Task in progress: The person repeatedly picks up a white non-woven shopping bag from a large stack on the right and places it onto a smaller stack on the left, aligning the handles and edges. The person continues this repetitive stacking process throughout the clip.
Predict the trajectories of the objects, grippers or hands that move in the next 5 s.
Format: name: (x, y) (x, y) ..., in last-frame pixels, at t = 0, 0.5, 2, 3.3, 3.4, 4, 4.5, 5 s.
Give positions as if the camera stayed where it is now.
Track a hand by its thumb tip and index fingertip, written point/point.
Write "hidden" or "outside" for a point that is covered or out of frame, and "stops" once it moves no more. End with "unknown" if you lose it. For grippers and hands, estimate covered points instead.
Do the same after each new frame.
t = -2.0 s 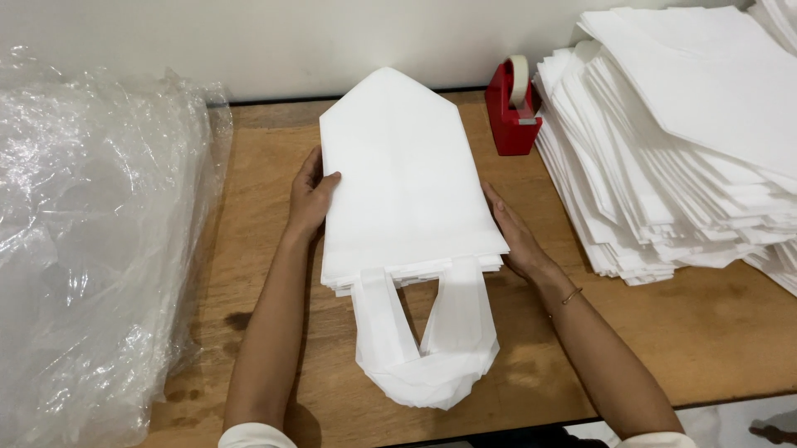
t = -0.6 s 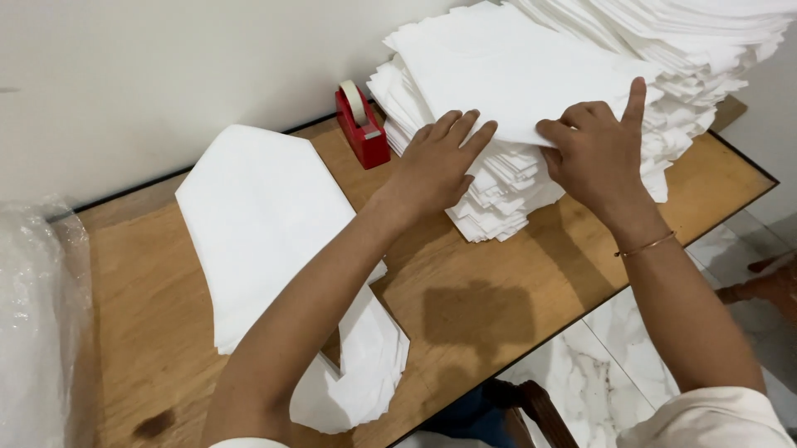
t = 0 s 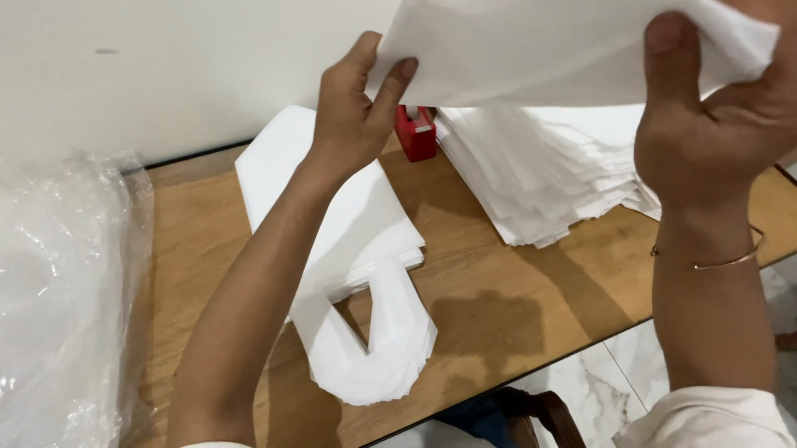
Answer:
white non-woven shopping bag: (548, 44) (361, 135) (313, 197) (317, 203) (317, 203) (319, 203) (323, 200) (316, 191)
left hand: (409, 62)/(404, 65) (169, 40)/(172, 49) (258, 202)/(238, 190) (248, 204)/(239, 187) (249, 205)/(238, 188) (227, 208)/(238, 187) stops
right hand: (672, 9)/(704, 7) (486, 159)/(413, 155) (434, 306)/(380, 280) (409, 233)/(405, 201) (408, 233)/(403, 201) (415, 226)/(394, 215) (425, 250)/(416, 225) (438, 209)/(426, 215)

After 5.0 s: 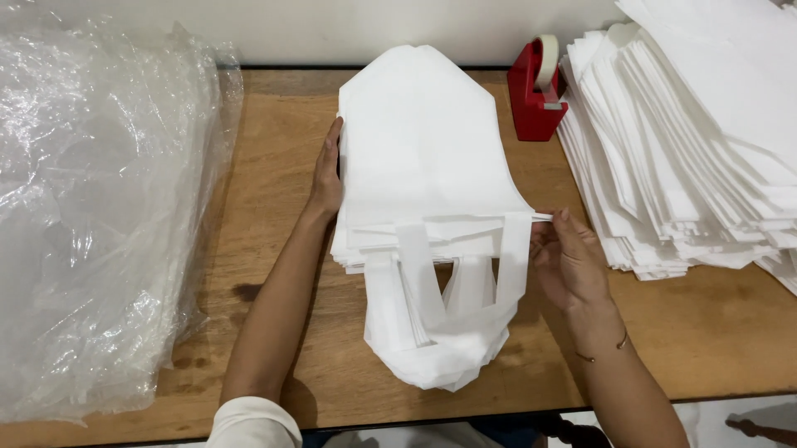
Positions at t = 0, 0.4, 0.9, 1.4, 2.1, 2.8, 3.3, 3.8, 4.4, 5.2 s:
white non-woven shopping bag: (423, 147) (423, 167) (424, 167) (422, 168) (419, 163) stops
left hand: (323, 138)/(337, 120) (325, 137)/(337, 120) (361, 145)/(336, 122) (346, 111)/(335, 103) (349, 107)/(335, 98) (343, 104)/(333, 102) (339, 115)/(332, 107) (344, 110)/(332, 103) (349, 103)/(336, 92) (355, 116)/(336, 90)
right hand: (561, 208)/(541, 209) (511, 252)/(509, 229) (513, 251)/(507, 238) (520, 113)/(501, 109) (501, 111)/(490, 99) (493, 93)/(480, 84) (516, 106)/(485, 104) (498, 115)/(484, 103) (501, 111)/(484, 99) (491, 118)/(491, 103)

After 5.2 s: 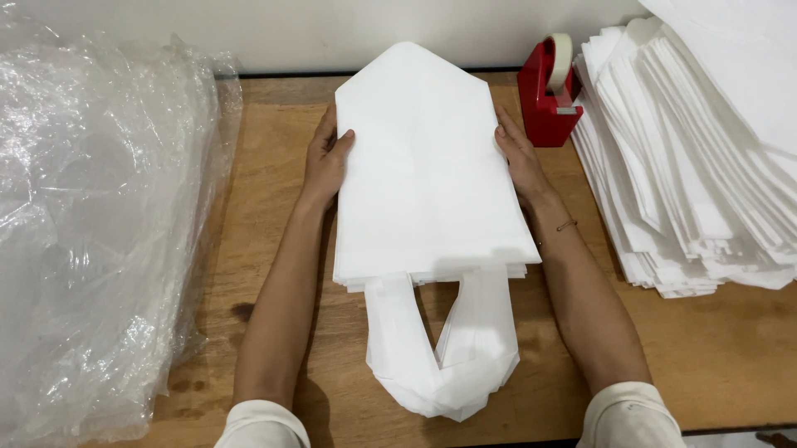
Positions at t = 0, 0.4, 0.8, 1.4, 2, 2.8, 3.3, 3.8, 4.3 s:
left hand: (355, 128)/(336, 100) (349, 133)/(322, 110) (352, 138)/(333, 119) (341, 130)/(334, 118) (349, 124)/(342, 108) (346, 121)/(341, 103) (343, 121)/(337, 106) (340, 125)/(335, 111) (341, 126)/(335, 113)
right hand: (500, 126)/(500, 109) (510, 124)/(506, 112) (505, 127)/(499, 112) (527, 124)/(494, 108) (533, 121)/(492, 108) (521, 124)/(487, 106) stops

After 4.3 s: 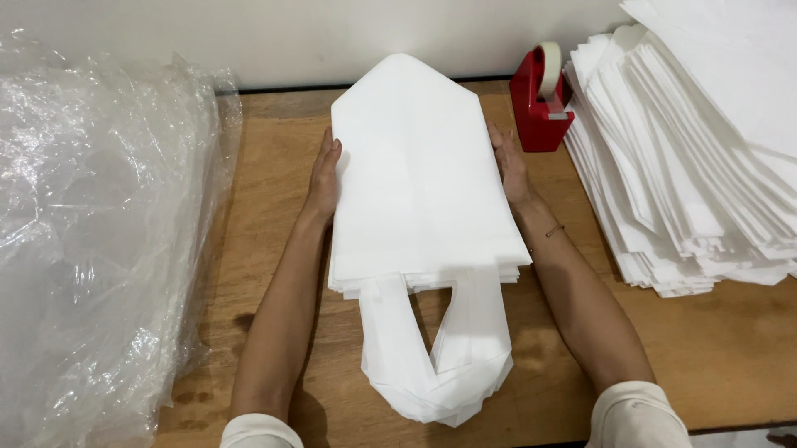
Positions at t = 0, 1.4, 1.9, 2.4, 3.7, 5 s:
white non-woven shopping bag: (415, 173) (503, 213) (503, 213) hidden hidden hidden
white non-woven shopping bag: (737, 65) outside outside (556, 135) (419, 166) (416, 175)
left hand: (339, 137)/(332, 125) (666, 163)/(761, 132) outside unknown
right hand: (511, 131)/(481, 112) outside unknown

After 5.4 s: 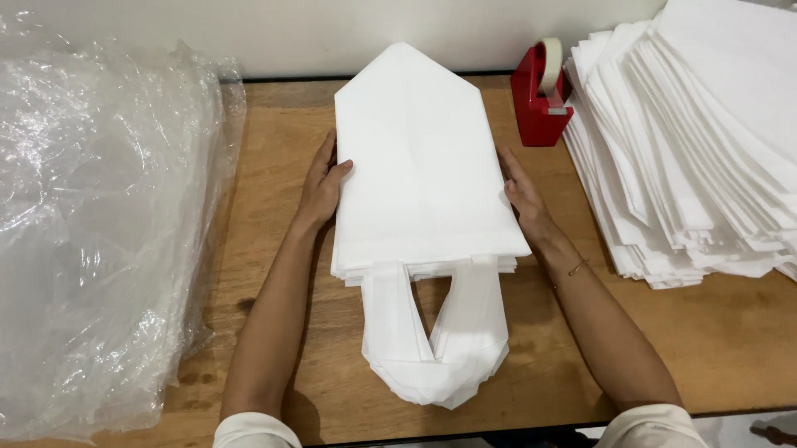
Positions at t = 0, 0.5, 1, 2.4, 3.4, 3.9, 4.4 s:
white non-woven shopping bag: (417, 162) (415, 163) (415, 162) (442, 159) (442, 159) hidden hidden
white non-woven shopping bag: (741, 65) (741, 65) (741, 65) outside (655, 117) (424, 71) (417, 167)
left hand: (350, 160)/(330, 131) (343, 161)/(332, 129) (344, 160)/(334, 126) (530, 160)/(546, 114) outside (338, 58)/(320, 32) (347, 159)/(330, 137)
right hand: (503, 181)/(502, 147) (510, 178)/(500, 149) (507, 177)/(500, 148) (700, 149)/(761, 113) outside (569, 312)/(578, 205) (511, 324)/(488, 301)

